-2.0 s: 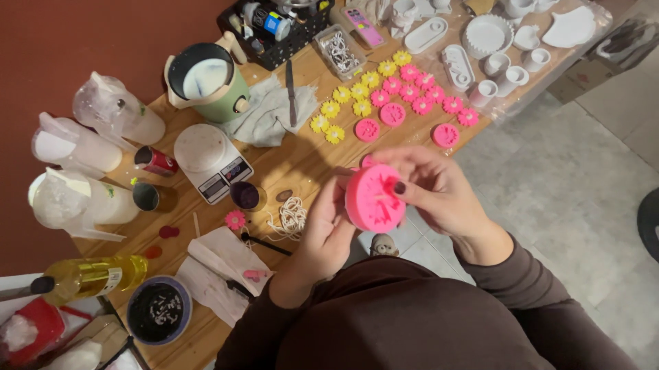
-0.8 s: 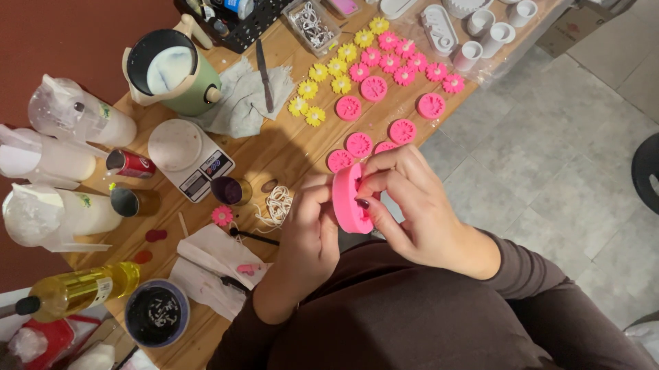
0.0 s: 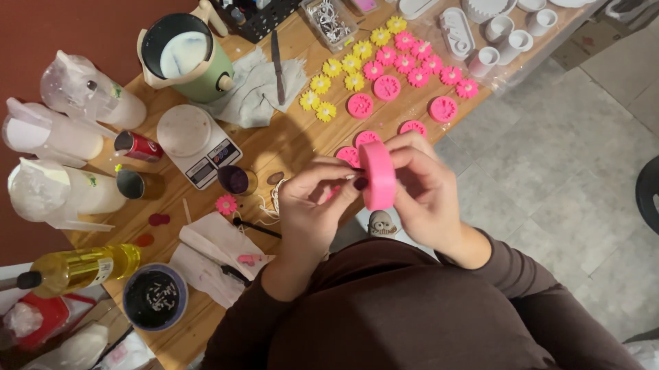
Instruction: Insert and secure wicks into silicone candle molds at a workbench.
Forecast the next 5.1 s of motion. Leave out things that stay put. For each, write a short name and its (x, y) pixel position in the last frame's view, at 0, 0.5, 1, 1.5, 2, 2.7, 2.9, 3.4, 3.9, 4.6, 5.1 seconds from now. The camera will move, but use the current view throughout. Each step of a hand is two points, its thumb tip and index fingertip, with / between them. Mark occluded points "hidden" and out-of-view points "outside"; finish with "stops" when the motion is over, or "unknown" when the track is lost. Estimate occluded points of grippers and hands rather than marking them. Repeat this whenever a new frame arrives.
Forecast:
round pink silicone flower mold: (377, 176) (349, 152) (384, 157) (406, 87) (401, 91) stops
tangled white wick string: (274, 200) (274, 200) (274, 200) (274, 200) (274, 200) (272, 204) (275, 208) (251, 193) (270, 193) (271, 176) (275, 177)
black wick trimmer scissors: (259, 228) (259, 228) (259, 228) (259, 228) (259, 228) (259, 228) (259, 228) (259, 228) (233, 236) (260, 217) (133, 223)
left hand: (357, 185)/(352, 172) (330, 169)/(338, 145) (349, 193)/(356, 179) (346, 194)/(351, 191) (274, 223)/(277, 219) (214, 262)/(217, 262) (221, 260)/(220, 258) (265, 215)/(256, 225) (241, 229)/(241, 235) (270, 211)/(267, 215) (331, 201)/(329, 195)
right hand: (373, 186)/(372, 169) (383, 168)/(381, 149) (400, 171)/(395, 161) (413, 94)/(411, 86) (424, 82)/(425, 81) (258, 196)/(265, 194) (261, 198)/(266, 195) (313, 168)/(314, 167) (497, 116)/(476, 114) (412, 257)/(421, 270) (410, 242)/(405, 240)

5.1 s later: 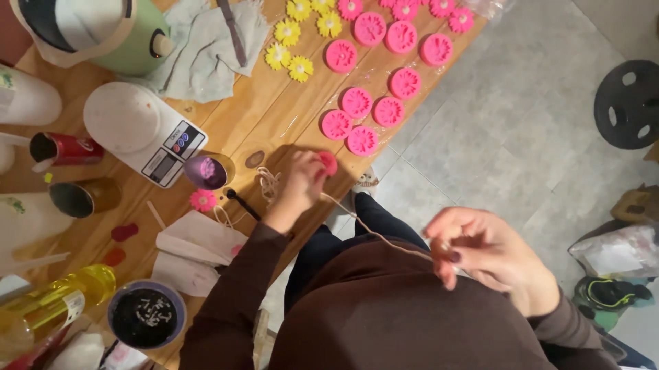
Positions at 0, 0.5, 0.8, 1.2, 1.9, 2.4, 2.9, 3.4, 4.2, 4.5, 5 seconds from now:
round pink silicone flower mold: (325, 163) (272, 207) (249, 263) (218, 276) (238, 301) (248, 298) (270, 314) (273, 365) (268, 367) outside outside
tangled white wick string: (271, 185) (310, 230) (193, 264) (258, 294) (190, 289) (201, 274) (206, 274) (174, 311) stops
left hand: (324, 178)/(322, 171) (231, 229)/(243, 210) (220, 289)/(233, 260) (195, 312)/(200, 278) (203, 337)/(178, 283) (214, 348)/(204, 330) (232, 355)/(235, 369) outside outside outside outside
right hand: (456, 251)/(445, 245) (314, 217)/(307, 214) (279, 271)/(272, 268) (252, 298)/(245, 292) (259, 323)/(259, 322) (270, 308)/(270, 300) (264, 312)/(273, 280) (298, 355)/(304, 342) (287, 362)/(286, 368) (304, 364)/outside outside

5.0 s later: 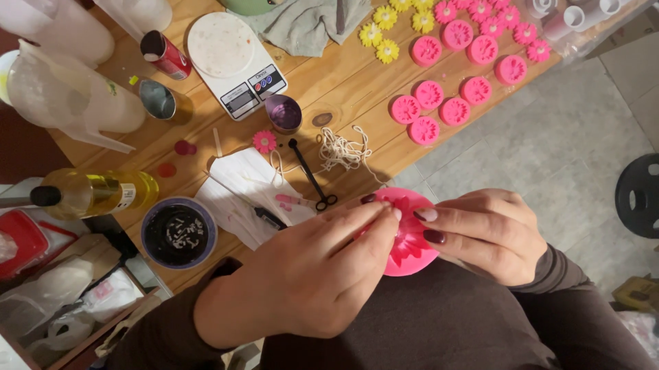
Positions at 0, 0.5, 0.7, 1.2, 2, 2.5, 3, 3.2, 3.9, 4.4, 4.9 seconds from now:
round pink silicone flower mold: (403, 231) (396, 231) (391, 227) (383, 221) (318, 217) (293, 212) (335, 188) (343, 200) (361, 158) (429, 152) (417, 149)
tangled white wick string: (343, 149) (342, 149) (341, 151) (341, 153) (330, 144) (358, 151) stops
black wick trimmer scissors: (311, 176) (311, 176) (311, 176) (311, 176) (311, 176) (311, 176) (304, 156) (302, 151) (531, 204) (538, 165) (503, 162)
left hand: (370, 267)/(385, 226) (375, 257)/(382, 228) (369, 247)/(382, 220) (368, 238)/(378, 225) (317, 221)/(309, 196) (294, 213)/(298, 199) (330, 190)/(343, 170) (341, 206)/(351, 182) (361, 163)/(392, 125) (428, 153)/(466, 125) (420, 146)/(444, 131)
right hand: (422, 246)/(438, 232) (415, 239)/(426, 231) (409, 236)/(424, 225) (412, 238)/(416, 226) (342, 197)/(339, 189) (342, 221)/(340, 217) (321, 198)/(310, 188) (331, 198)/(321, 187) (548, 231)/(512, 203) (579, 204)/(505, 185) (555, 195)/(504, 180)

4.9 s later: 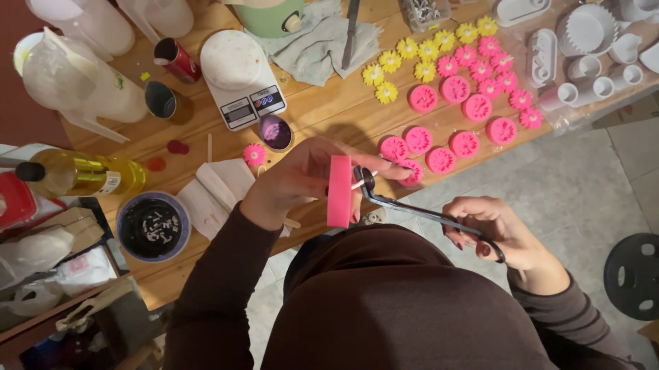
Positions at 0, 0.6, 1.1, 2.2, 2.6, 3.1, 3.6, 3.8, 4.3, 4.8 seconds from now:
round pink silicone flower mold: (340, 191) (324, 180) (305, 162) (336, 197) (363, 188) (444, 147) (498, 128) (498, 126) (499, 122) (482, 115)
black wick trimmer scissors: (430, 215) (444, 213) (348, 178) (337, 164) stops
left hand: (339, 190)/(369, 178) (319, 190)/(349, 160) (292, 160)/(302, 151) (321, 223)/(325, 196) (349, 203)/(357, 174) (436, 153)/(440, 144) (453, 101)/(453, 97) (453, 100)/(452, 97) (453, 96)/(452, 96) (328, 105)/(330, 102)
right hand: (482, 254)/(449, 230) (483, 257)/(457, 237) (352, 191)/(351, 173) (341, 209)/(349, 201) (361, 195)/(362, 186) (448, 154)/(453, 150) (503, 132)/(505, 128) (502, 128)/(504, 125) (504, 126)/(505, 121) (487, 119)/(489, 113)

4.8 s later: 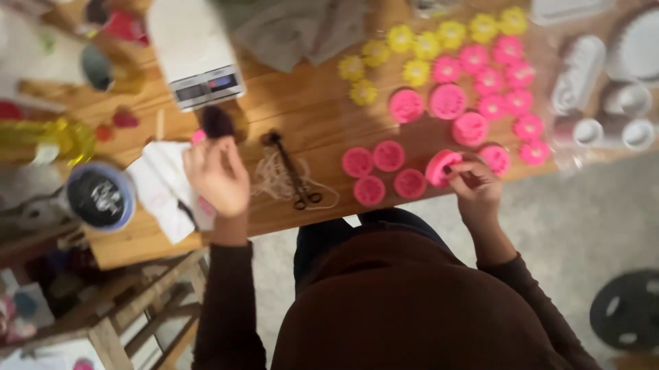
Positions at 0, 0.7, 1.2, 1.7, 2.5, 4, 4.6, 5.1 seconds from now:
round pink silicone flower mold: (444, 169) (431, 187) (405, 205) (418, 193) (413, 143) (407, 141) stops
round pink silicone flower mold: (494, 158) (494, 158) (494, 158) (494, 158) (494, 158) (427, 179) (217, 239) (143, 229)
left hand: (232, 143)/(233, 142) (216, 129)/(213, 135) (384, 211)/(383, 191) (396, 195)/(399, 191) (365, 188)/(368, 177) (190, 229)/(185, 228) (187, 258)/(181, 250) (109, 244)/(109, 237)
right hand: (449, 175)/(452, 169) (437, 191)/(441, 185) (419, 209)/(419, 201) (442, 217)/(447, 205) (429, 149)/(434, 146) (425, 195)/(433, 197) (267, 243)/(270, 239) (184, 191)/(196, 187)

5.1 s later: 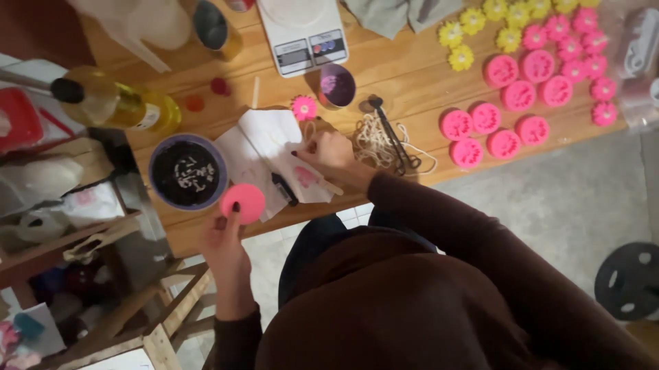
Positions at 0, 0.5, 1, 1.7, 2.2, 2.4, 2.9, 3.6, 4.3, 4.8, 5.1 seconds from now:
round pink silicone flower mold: (243, 203) (262, 177) (306, 165) (355, 185) (359, 181) (361, 174) (348, 177) (346, 186) (366, 214) (364, 217) (364, 231)
tangled white wick string: (379, 142) (375, 141) (354, 147) (363, 142) (365, 139) (397, 170) (392, 172) (394, 181) (363, 161) (363, 162) (363, 169)
left hand: (234, 210)/(230, 203) (253, 186)/(253, 183) (298, 180)/(294, 169) (340, 203)/(334, 183) (344, 202)/(335, 189) (347, 201)/(334, 189) (332, 207)/(318, 194) (325, 212)/(313, 193) (333, 229)/(333, 183) (350, 247)/(349, 197) (343, 252)/(349, 215)
right hand: (300, 155)/(308, 152) (300, 148)/(307, 148) (375, 173)/(366, 168) (381, 197)/(379, 193) (388, 204)/(387, 199) (381, 205)/(378, 203) (377, 217)/(377, 213) (380, 243)/(380, 239) (383, 237)/(394, 234) (376, 241)/(422, 217) (375, 258)/(424, 232)

